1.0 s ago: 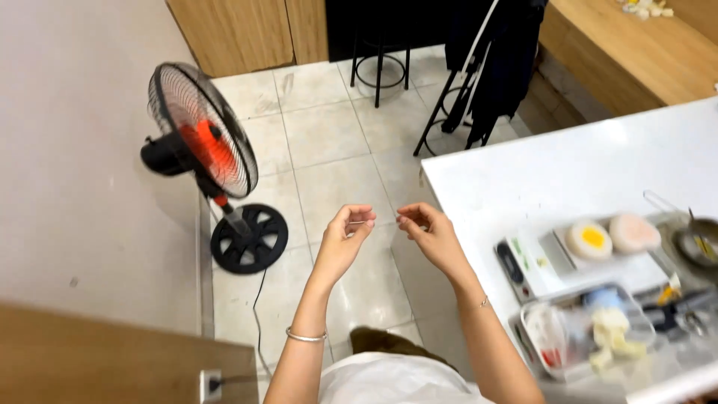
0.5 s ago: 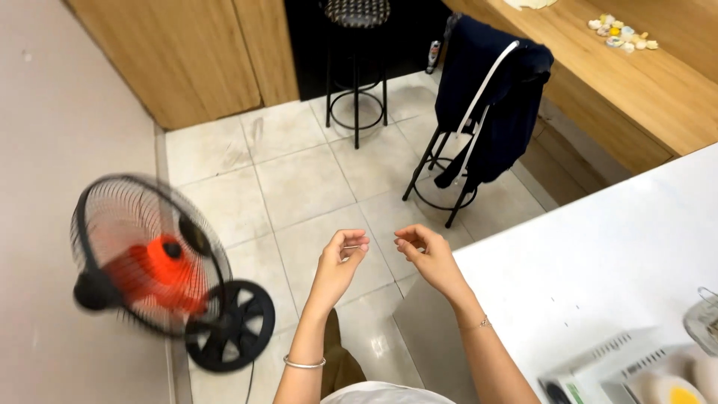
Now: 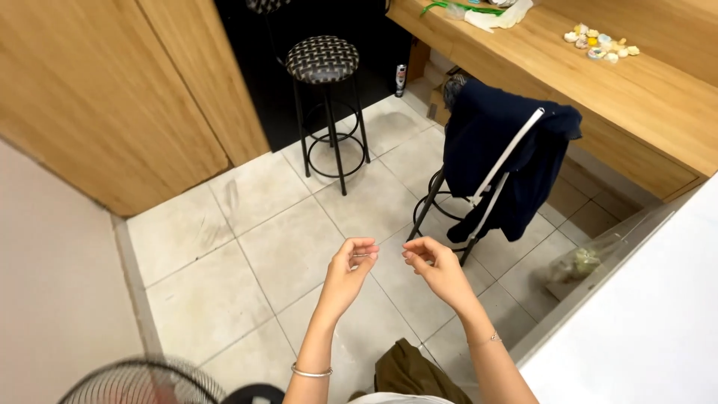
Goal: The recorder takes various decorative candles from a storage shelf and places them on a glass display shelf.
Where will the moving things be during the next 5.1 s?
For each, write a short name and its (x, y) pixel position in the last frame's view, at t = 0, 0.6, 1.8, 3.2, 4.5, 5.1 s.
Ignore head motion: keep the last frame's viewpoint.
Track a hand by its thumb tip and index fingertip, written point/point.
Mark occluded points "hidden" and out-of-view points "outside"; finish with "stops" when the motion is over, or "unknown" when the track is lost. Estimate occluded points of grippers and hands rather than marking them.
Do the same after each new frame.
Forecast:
left hand: (373, 255)/(372, 242) (374, 111)/(374, 106) (455, 0)/outside outside outside outside
right hand: (408, 255)/(405, 248) (396, 110)/(394, 107) outside outside outside outside

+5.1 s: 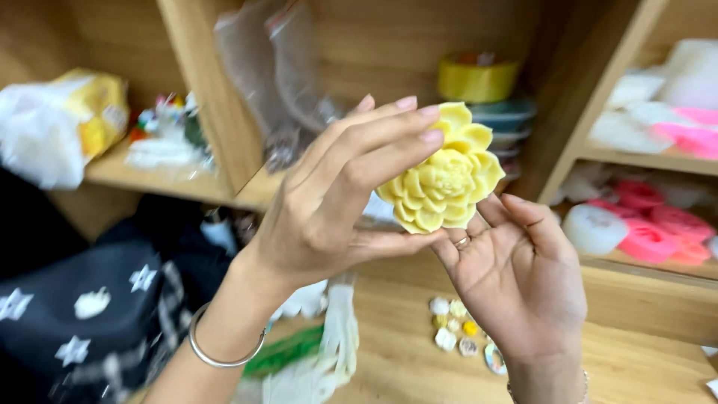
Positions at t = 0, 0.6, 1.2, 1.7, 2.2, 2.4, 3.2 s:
yellow flower-shaped candle: (445, 172) outside outside hidden hidden hidden hidden
left hand: (442, 230)/(422, 136) outside unknown
right hand: (509, 196)/(462, 165) (290, 384)/(227, 376) outside unknown

